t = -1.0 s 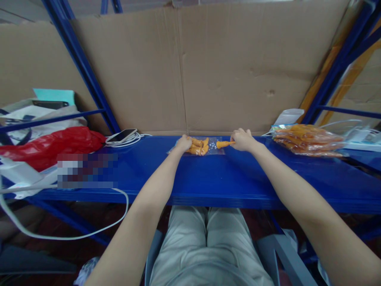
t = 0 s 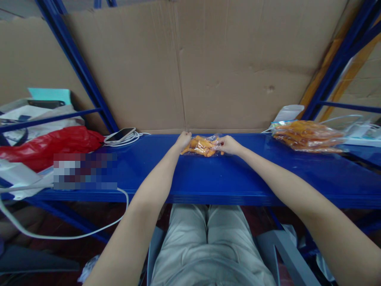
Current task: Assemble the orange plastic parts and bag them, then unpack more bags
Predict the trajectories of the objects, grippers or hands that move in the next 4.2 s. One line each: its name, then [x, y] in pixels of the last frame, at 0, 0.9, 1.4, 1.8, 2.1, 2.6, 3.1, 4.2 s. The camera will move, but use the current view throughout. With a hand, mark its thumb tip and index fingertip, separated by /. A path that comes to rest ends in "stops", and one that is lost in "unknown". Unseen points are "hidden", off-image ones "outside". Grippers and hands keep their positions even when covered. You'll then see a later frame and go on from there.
left hand: [191, 133]/[192, 136] [194, 135]/[193, 136] [210, 145]/[210, 144] [210, 142]/[209, 144] [210, 143]/[209, 144] [209, 146]/[209, 147] [207, 143]/[208, 144] [195, 137]/[195, 139]
right hand: [210, 149]/[211, 150] [215, 154]/[211, 149] [218, 155]/[213, 152] [215, 149]/[215, 152] [214, 148]/[211, 150] [219, 138]/[216, 144] [218, 145]/[219, 142] [229, 134]/[229, 138]

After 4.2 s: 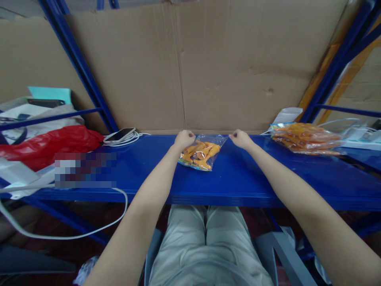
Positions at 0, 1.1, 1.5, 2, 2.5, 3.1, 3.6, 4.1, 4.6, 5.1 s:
clear plastic bag of orange parts: [201, 153] [208, 157] [209, 160] [208, 157] [208, 159] [209, 156] [209, 156] [211, 155] stops
left hand: [195, 138]/[195, 140] [193, 140]/[195, 140] [198, 144]/[197, 143] [199, 144]/[198, 141] [196, 147]/[196, 143] [190, 146]/[194, 147] [189, 147]/[194, 148] [193, 144]/[192, 147] [207, 145]/[214, 145] [206, 146]/[215, 146]
right hand: [229, 135]/[229, 139] [224, 144]/[225, 141] [218, 142]/[219, 143] [220, 143]/[222, 141] [221, 145]/[220, 141] [227, 143]/[223, 144] [227, 145]/[224, 148] [226, 144]/[222, 147] [223, 141]/[222, 145] [217, 145]/[209, 144]

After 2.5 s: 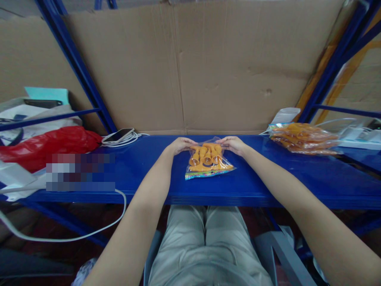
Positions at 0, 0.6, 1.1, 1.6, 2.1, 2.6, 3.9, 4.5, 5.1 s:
left hand: [195, 147]/[195, 144] [189, 146]/[193, 147] [188, 147]/[193, 149] [192, 144]/[191, 147] [206, 145]/[213, 145] [205, 146]/[214, 146] unknown
right hand: [220, 145]/[219, 141] [226, 144]/[222, 144] [226, 145]/[223, 148] [225, 144]/[221, 147] [222, 141]/[221, 145] [216, 145]/[208, 144] [214, 146]/[214, 151] [225, 135]/[226, 142] [217, 141]/[222, 149]

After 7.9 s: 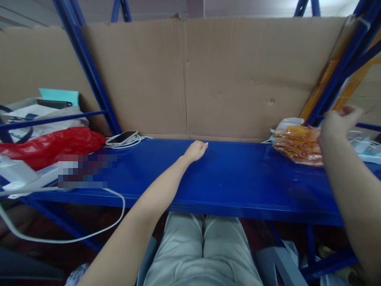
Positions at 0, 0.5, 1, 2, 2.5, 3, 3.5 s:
left hand: [207, 143]/[207, 151] [179, 139]/[176, 137] [134, 142]/[120, 140] [181, 150]/[183, 149] [185, 156]/[185, 151] stops
right hand: [324, 112]/[339, 104] [246, 149]/[240, 140] [239, 153]/[234, 146] [239, 154]/[235, 151] [240, 156]/[237, 152] stops

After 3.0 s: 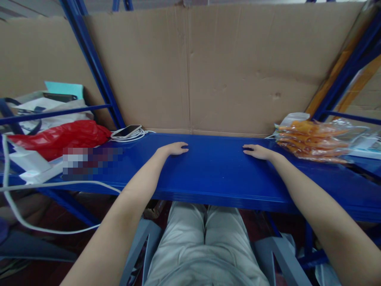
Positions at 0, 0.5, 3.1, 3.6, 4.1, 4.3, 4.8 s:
clear plastic bag of orange parts: [307, 128] [307, 128] hidden hidden [228, 141] [213, 144] [210, 144]
left hand: [188, 150]/[187, 145] [188, 150]/[188, 145] [188, 150]/[187, 144] [188, 150]/[188, 145] [188, 149]/[188, 144] [192, 141]/[191, 137] [206, 147]/[208, 141]

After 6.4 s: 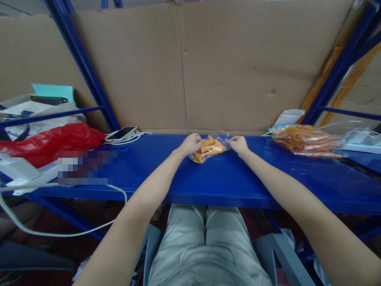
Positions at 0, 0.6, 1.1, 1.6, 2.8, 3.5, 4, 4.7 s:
clear plastic bag of orange parts: [209, 148] [208, 149] [209, 147] [210, 140] [215, 136] [218, 126] [220, 126] [224, 123]
left hand: [203, 140]/[202, 146] [190, 142]/[189, 141] [190, 145]/[188, 140] [195, 144]/[194, 138] [201, 131]/[205, 131] [208, 121]/[207, 121] [208, 111]/[211, 114] [216, 123]/[216, 117]
right hand: [227, 141]/[228, 143] [224, 135]/[226, 124] [201, 169]/[192, 155] [218, 147]/[215, 150] [231, 128]/[226, 131] [231, 113]/[229, 115] [235, 110]/[236, 110] [236, 111]/[235, 113]

